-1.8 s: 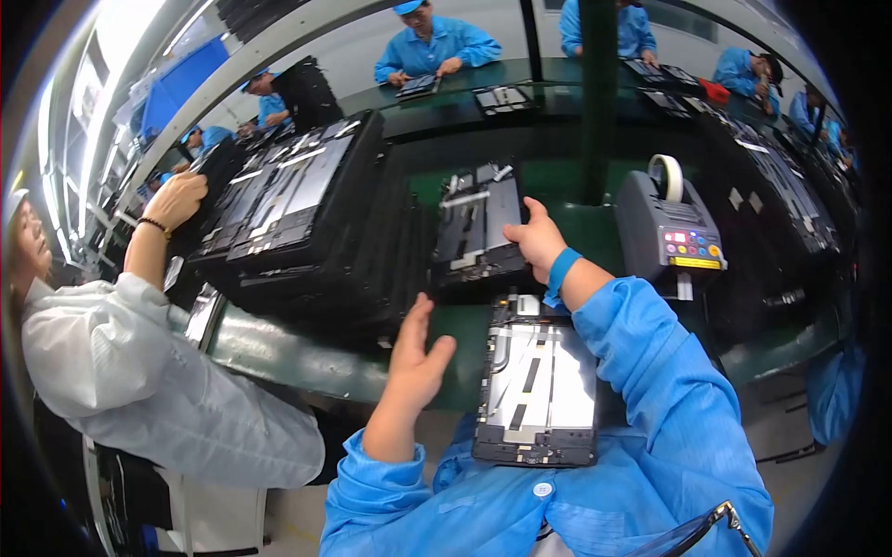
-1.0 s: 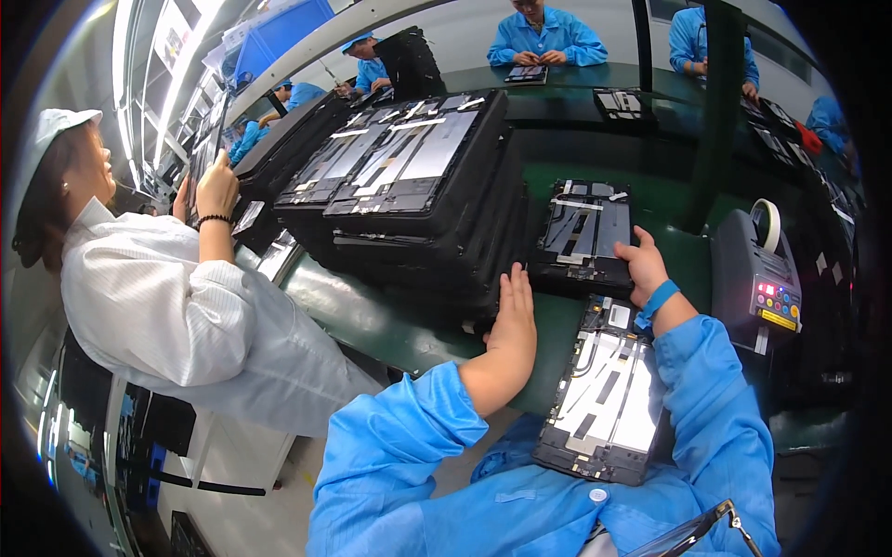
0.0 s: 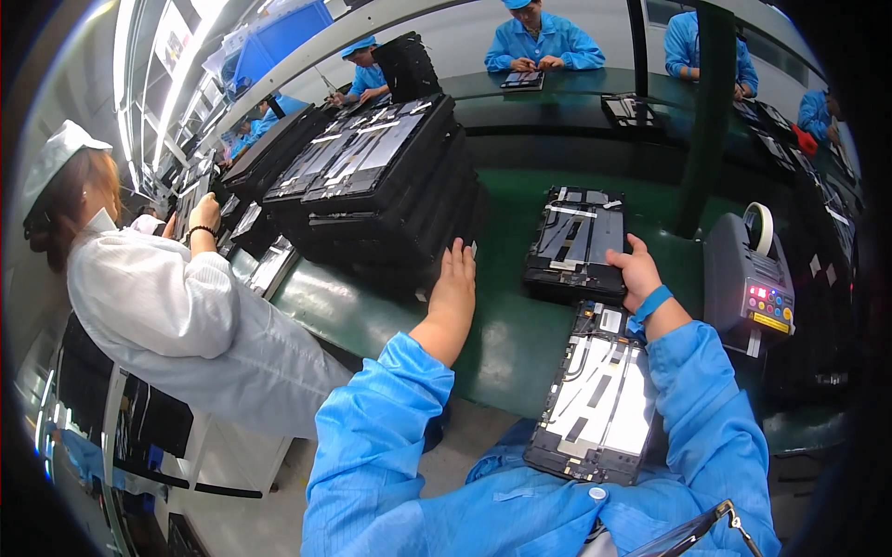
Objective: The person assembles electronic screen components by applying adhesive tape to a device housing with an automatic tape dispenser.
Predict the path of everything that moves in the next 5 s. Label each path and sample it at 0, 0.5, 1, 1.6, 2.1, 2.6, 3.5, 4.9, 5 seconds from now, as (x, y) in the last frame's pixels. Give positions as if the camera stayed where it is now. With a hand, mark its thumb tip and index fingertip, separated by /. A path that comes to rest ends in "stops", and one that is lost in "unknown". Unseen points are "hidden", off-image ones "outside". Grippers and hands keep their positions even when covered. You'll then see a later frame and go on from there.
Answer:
short stack of tablet housings: (578, 242) (576, 235) (532, 244) stops
tall stack of tablet housings: (307, 170) (317, 151) stops
tablet housing with silver panel: (595, 394) (595, 394) (595, 394) (613, 392) (634, 391) (634, 391) (620, 404) stops
white tape strip: (751, 344) (751, 344) (751, 344) (751, 344) (694, 364) (622, 382) (621, 350) (621, 350) hidden
white tape strip: (757, 345) (757, 345) (757, 345) (757, 345) (709, 357) (643, 368) (593, 280) (592, 314) (588, 311)
left hand: (464, 291)/(471, 260) (472, 297)/(478, 271) (509, 318)/(469, 289) (567, 379)/(574, 332) (611, 426)/(619, 393) (603, 402)/(601, 391) (586, 352)/(588, 334) stops
right hand: (606, 251)/(624, 234) (605, 247)/(623, 229) (544, 253)/(568, 237) (739, 392)/(748, 376) (672, 422)/(667, 421) (628, 394)/(633, 389) (599, 319)/(600, 301) (599, 330)/(599, 315) (593, 334)/(596, 321)

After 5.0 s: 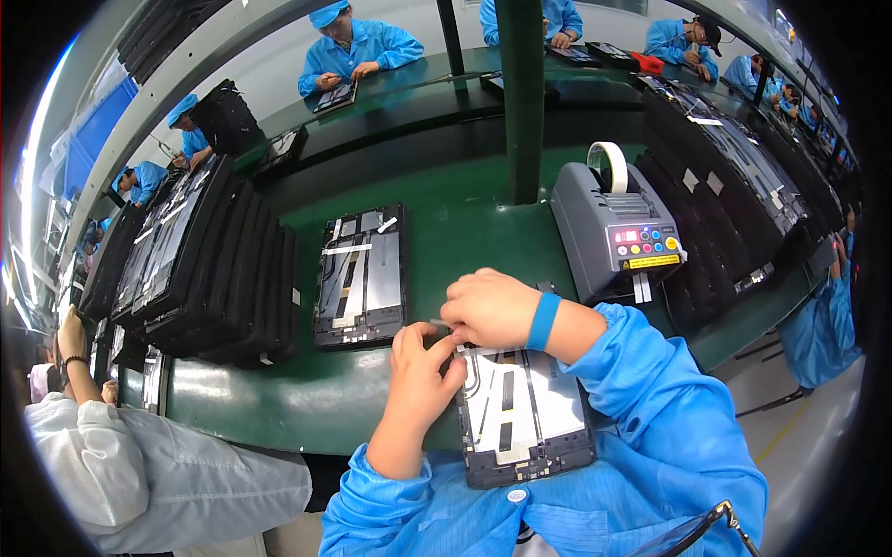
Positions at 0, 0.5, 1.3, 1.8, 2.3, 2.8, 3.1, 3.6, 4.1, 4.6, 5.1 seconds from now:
tablet housing with silver panel: (521, 393) (519, 390) (519, 390) (519, 389) (524, 381) (517, 382) (510, 407) (493, 410) (494, 407) (496, 409) (502, 408)
white tape strip: (439, 323) (464, 306) (462, 292) (465, 267) (545, 383) (581, 340) (563, 328) (532, 307) (494, 275) (494, 340) (498, 335)
left hand: (457, 363)/(457, 340) (458, 365)/(458, 342) (456, 365)/(461, 341) (459, 365)/(456, 334) (534, 388)/(523, 385) (486, 372)/(466, 334) (487, 370)/(478, 331) (495, 370)/(503, 340) (491, 370)/(497, 337) (488, 352)/(488, 337) (467, 374)/(439, 327)
right hand: (458, 340)/(456, 327) (469, 330)/(474, 321) (469, 321)/(475, 314) (467, 304)/(476, 291) (548, 386)/(544, 381) (567, 391)/(575, 350) (538, 434)/(542, 378) (539, 350)/(537, 320) (502, 338)/(498, 292) (497, 335)/(500, 330) (529, 349)/(540, 333)

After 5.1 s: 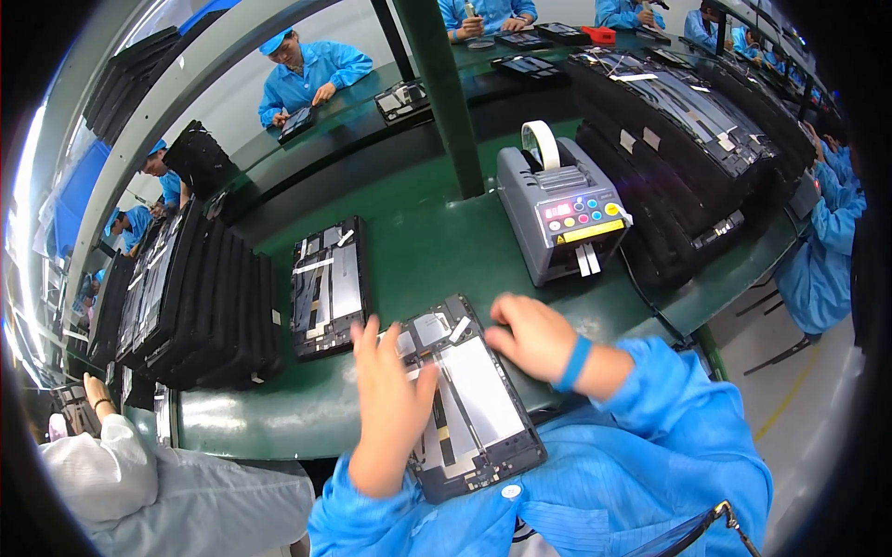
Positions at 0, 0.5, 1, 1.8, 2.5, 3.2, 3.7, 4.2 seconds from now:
tablet housing with silver panel: (460, 398) (389, 361) (318, 280) stops
thick stack of tablet housings: (672, 148) (672, 148) (672, 148) (672, 148) (668, 140) (693, 128) (581, 193) (454, 308)
left hand: (431, 369)/(394, 328) (428, 500)/(341, 407) (307, 348)/(308, 325) (656, 265)/(635, 242) (623, 189)/(630, 196) (642, 199)/(657, 203) (455, 336)/(481, 294) (396, 386)/(413, 364)
right hand: (490, 338)/(501, 320) (460, 409)/(462, 338) (344, 293)/(362, 259) (748, 227)/(731, 220) (729, 198)/(708, 217) (753, 213)/(735, 192) (650, 319)/(644, 256) (518, 393)/(526, 346)

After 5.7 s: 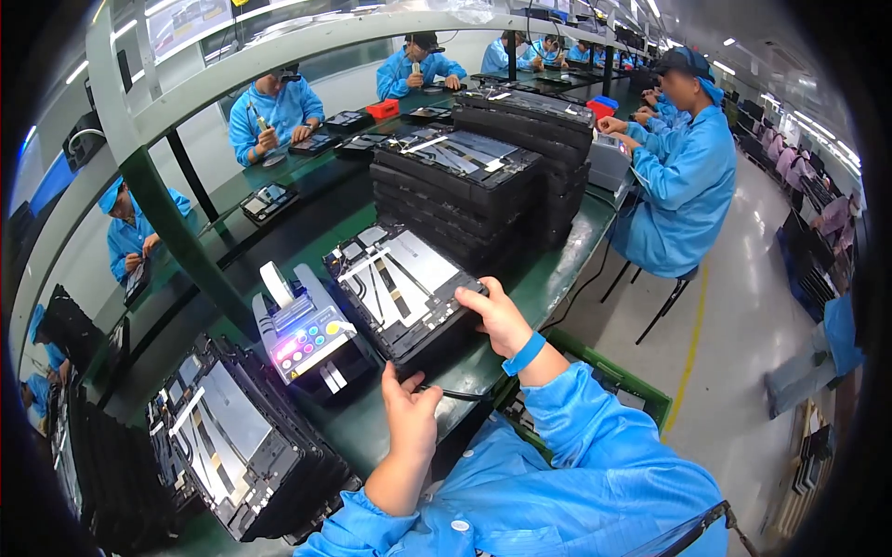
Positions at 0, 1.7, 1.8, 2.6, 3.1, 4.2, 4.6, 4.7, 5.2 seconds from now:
short stack of tablet housings: (404, 295) (453, 309) (454, 308) (477, 115) (467, 117) (456, 131) stops
left hand: (436, 385)/(391, 362) (480, 467)/(466, 407) (479, 472)/(467, 412) (447, 475)/(452, 445) (446, 478)/(455, 454) (444, 478)/(451, 461) (439, 478)/(446, 460) (438, 479)/(445, 462) (431, 475)/(438, 468)
right hand: (457, 289)/(467, 285) (531, 308)/(519, 301) (536, 308)/(520, 300) (564, 92)/(542, 97) (547, 96)/(527, 104) (470, 195)/(520, 140) (499, 185)/(544, 147) (554, 196)/(579, 175) (610, 194)/(589, 195)

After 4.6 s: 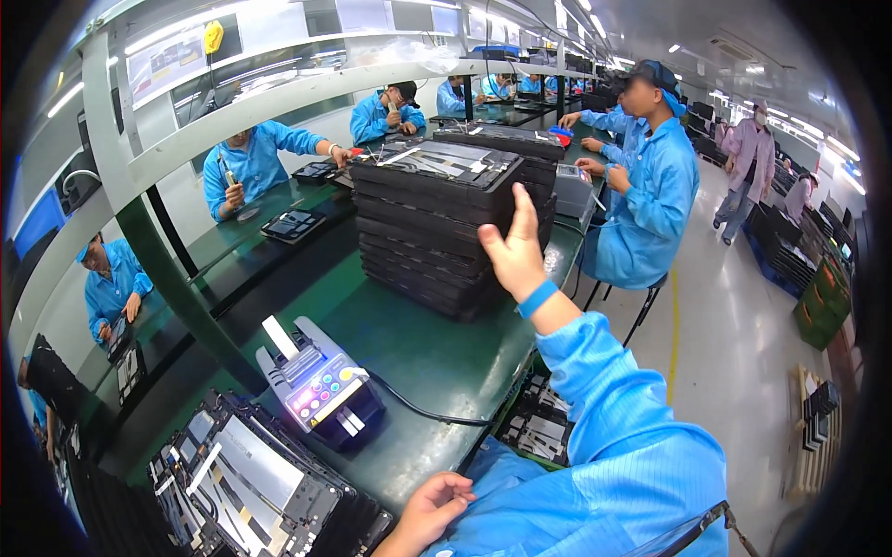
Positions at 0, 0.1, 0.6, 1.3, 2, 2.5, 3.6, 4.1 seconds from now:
short stack of tablet housings: (435, 181) (435, 181) (435, 181) (435, 181) (422, 194) (398, 219) (385, 240) (385, 240)
medium stack of tablet housings: (429, 267) (429, 267) (429, 267) (429, 267) (444, 279) (437, 310) (404, 339) (404, 339)
tall stack of black tablet housings: (530, 164) (530, 164) (530, 164) (532, 203) (534, 189) (523, 200) (513, 226) (515, 211)
left hand: (463, 503)/(467, 486) (463, 504)/(466, 487) (458, 500)/(462, 493) (480, 370)/(459, 353) (465, 327)/(411, 310) (461, 362)/(396, 348) (461, 467)/(419, 430) (453, 510)/(439, 486)
right hand: (486, 227)/(523, 188) (535, 231)/(553, 209) (580, 220)/(560, 225) (550, 211)/(532, 213) (546, 222)/(529, 224) (537, 237)/(517, 241) (562, 174)/(528, 174) (578, 189)/(541, 187)

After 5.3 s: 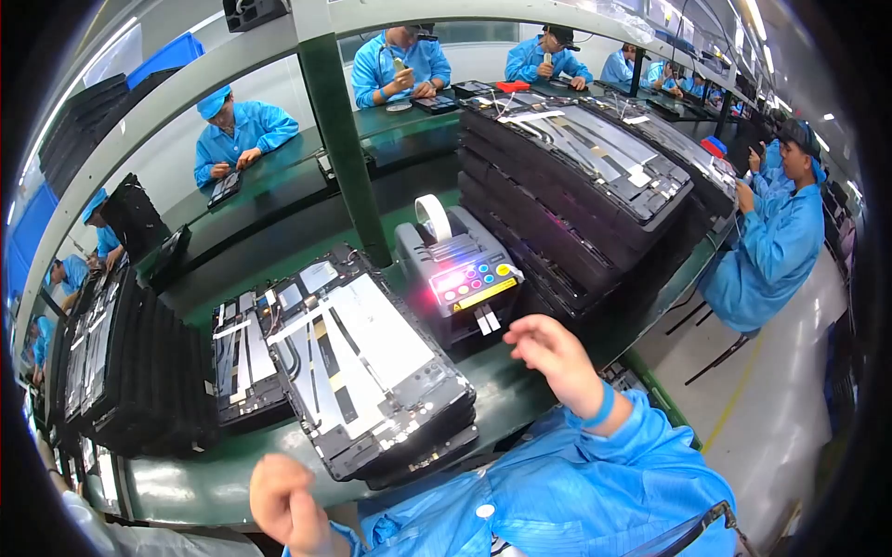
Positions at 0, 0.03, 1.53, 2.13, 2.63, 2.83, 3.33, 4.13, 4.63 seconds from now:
white tape strip: (484, 323) (484, 323) (484, 323) (478, 318) (475, 330) (488, 322) (301, 430) (316, 324) (316, 324)
white tape strip: (492, 320) (492, 320) (492, 320) (489, 314) (481, 323) (493, 317) (248, 418) (237, 264) (227, 276)
left hand: (314, 500)/(314, 493) (301, 473)/(301, 469) (300, 455)/(297, 452) (301, 453)/(299, 451) (297, 452)/(296, 450) (297, 453)/(295, 453) (330, 437)/(314, 430) (326, 354)/(282, 302) (314, 367)/(274, 306)
right hand: (530, 341)/(523, 339) (509, 330)/(502, 333) (486, 319)/(484, 334) (481, 322)/(477, 337) (490, 315)/(476, 337) (496, 328)/(490, 340) (340, 439)/(338, 425) (313, 309)/(298, 286) (298, 306)/(270, 294)

